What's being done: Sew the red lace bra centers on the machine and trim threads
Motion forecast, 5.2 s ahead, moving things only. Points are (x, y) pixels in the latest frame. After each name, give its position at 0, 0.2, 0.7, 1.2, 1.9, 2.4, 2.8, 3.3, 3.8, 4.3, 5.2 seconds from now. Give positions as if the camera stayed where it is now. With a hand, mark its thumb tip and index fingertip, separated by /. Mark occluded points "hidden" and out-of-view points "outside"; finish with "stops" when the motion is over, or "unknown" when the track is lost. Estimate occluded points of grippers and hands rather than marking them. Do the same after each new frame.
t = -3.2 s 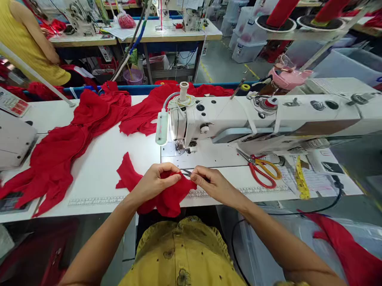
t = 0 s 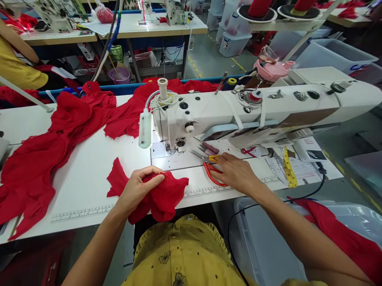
red lace bra: (158, 195) (159, 193) (161, 188) (170, 184) (170, 167) stops
red and yellow handled scissors: (213, 168) (222, 157) (225, 153) stops
left hand: (165, 174)/(165, 179) (164, 172)/(162, 177) (171, 172)/(172, 172) unknown
right hand: (212, 168)/(215, 163) (221, 161)/(226, 159) (168, 204)/(170, 199) (207, 172)/(207, 164) (174, 169)/(169, 165) (176, 169)/(170, 163) (174, 168)/(170, 163) (175, 169)/(172, 161) (176, 165)/(170, 162) (174, 169)/(172, 159) (173, 168)/(174, 159)

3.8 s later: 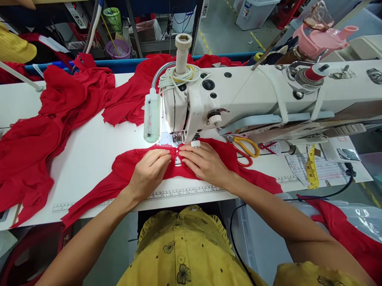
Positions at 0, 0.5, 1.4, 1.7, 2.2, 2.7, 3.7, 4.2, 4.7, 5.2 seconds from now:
left hand: (168, 163)/(175, 159) (170, 164)/(177, 160) (172, 163)/(175, 154) (171, 162)/(175, 152) (171, 162)/(174, 151) (171, 162)/(176, 152) (174, 166)/(172, 152) (175, 168)/(171, 151) (169, 164)/(175, 163) (169, 167)/(174, 164)
right hand: (184, 160)/(177, 156) (181, 164)/(179, 153) (181, 163)/(181, 152) (181, 163)/(180, 153) (182, 162)/(177, 153) (182, 164)/(178, 151) (182, 168)/(183, 151) (183, 169)/(180, 152) (183, 168)/(179, 152) (183, 170)/(181, 149)

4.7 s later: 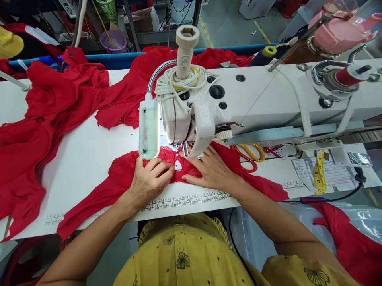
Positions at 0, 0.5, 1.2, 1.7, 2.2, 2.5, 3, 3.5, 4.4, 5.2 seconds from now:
left hand: (169, 172)/(175, 170) (169, 174)/(174, 171) (168, 177)/(175, 171) (162, 160)/(159, 144) (165, 182)/(165, 180) (172, 194)/(173, 190) (141, 185)/(158, 169) (171, 182)/(177, 169) (169, 172)/(174, 166) (175, 180)/(175, 157)
right hand: (183, 175)/(179, 157) (183, 178)/(181, 154) (186, 178)/(180, 164) (204, 149)/(201, 137) (200, 173)/(189, 167) (182, 182)/(178, 179) (186, 182)/(178, 181) (185, 179)/(178, 168) (190, 173)/(182, 163) (183, 182)/(179, 158)

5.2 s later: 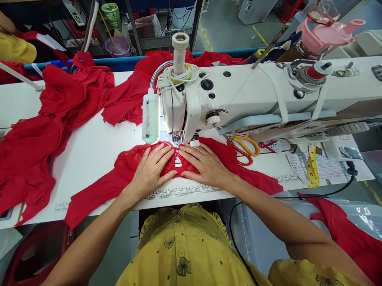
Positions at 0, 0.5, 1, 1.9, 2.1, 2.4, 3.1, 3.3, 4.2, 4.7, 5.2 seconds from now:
red lace bra: (177, 162) (178, 162) (178, 163) (179, 165) (179, 164) (179, 162) (138, 208) (131, 209) (134, 203) (134, 202) (41, 154)
left hand: (175, 171)/(175, 150) (174, 176)/(178, 165) (169, 179)/(178, 173) (167, 170)/(171, 161) (168, 154)/(168, 145) (174, 154)/(169, 144) (136, 170)/(131, 170) (134, 178)/(127, 176) (137, 179)/(141, 183) (143, 182)/(149, 181) unknown
right hand: (182, 173)/(178, 151) (186, 172)/(180, 163) (189, 174)/(182, 166) (196, 164)/(186, 157) (192, 151)/(186, 145) (186, 152)/(186, 147) (151, 188)/(142, 185) (141, 180)/(138, 179) (149, 173)/(149, 174) (149, 182)/(156, 184) (90, 146)/(85, 149)

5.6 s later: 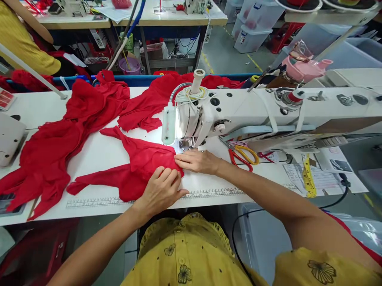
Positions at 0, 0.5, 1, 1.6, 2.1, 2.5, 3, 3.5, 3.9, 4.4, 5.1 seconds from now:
red lace bra: (143, 165) (144, 160) (144, 154) (140, 151) (141, 150) (141, 147) (141, 148) (140, 145) (141, 141) (138, 137) (134, 156)
left hand: (184, 184)/(183, 176) (177, 174)/(180, 168) (178, 165)/(179, 160) (180, 158)/(178, 154) (180, 160)/(179, 156) (179, 160)/(177, 156) (175, 160)/(181, 154) (172, 158)/(182, 154) (175, 158)/(183, 153) (174, 151)/(178, 150) (160, 157)/(160, 158)
right hand: (182, 160)/(176, 165) (189, 169)/(181, 169) (192, 162)/(182, 162) (196, 158)/(183, 155) (195, 157)/(186, 159) (196, 158)/(187, 160) (197, 160)/(186, 159) (197, 160)/(184, 156) (198, 160)/(188, 160) (198, 156)/(189, 155) (174, 180)/(174, 185)

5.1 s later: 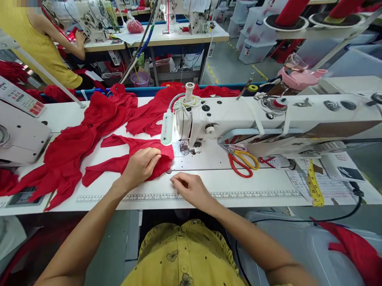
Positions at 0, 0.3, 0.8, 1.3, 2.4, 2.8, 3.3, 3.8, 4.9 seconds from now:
red lace bra: (137, 155) (153, 174) (185, 175) (184, 175) (186, 174) (186, 173) (185, 171) (185, 173) (182, 174)
left hand: (160, 157)/(160, 159) (152, 161)/(156, 161) (168, 162)/(170, 152) (185, 189)/(188, 178) (184, 176)/(188, 169) (183, 177)/(183, 159) (181, 177)/(183, 165) (178, 176)/(184, 172) (171, 188)/(179, 180)
right hand: (172, 179)/(172, 184) (148, 186)/(147, 187) (208, 165)/(204, 157) (198, 169)/(187, 166) (193, 173)/(187, 163) (187, 179)/(187, 158) (189, 177)/(184, 169) (191, 175)/(184, 169) (188, 177)/(180, 166)

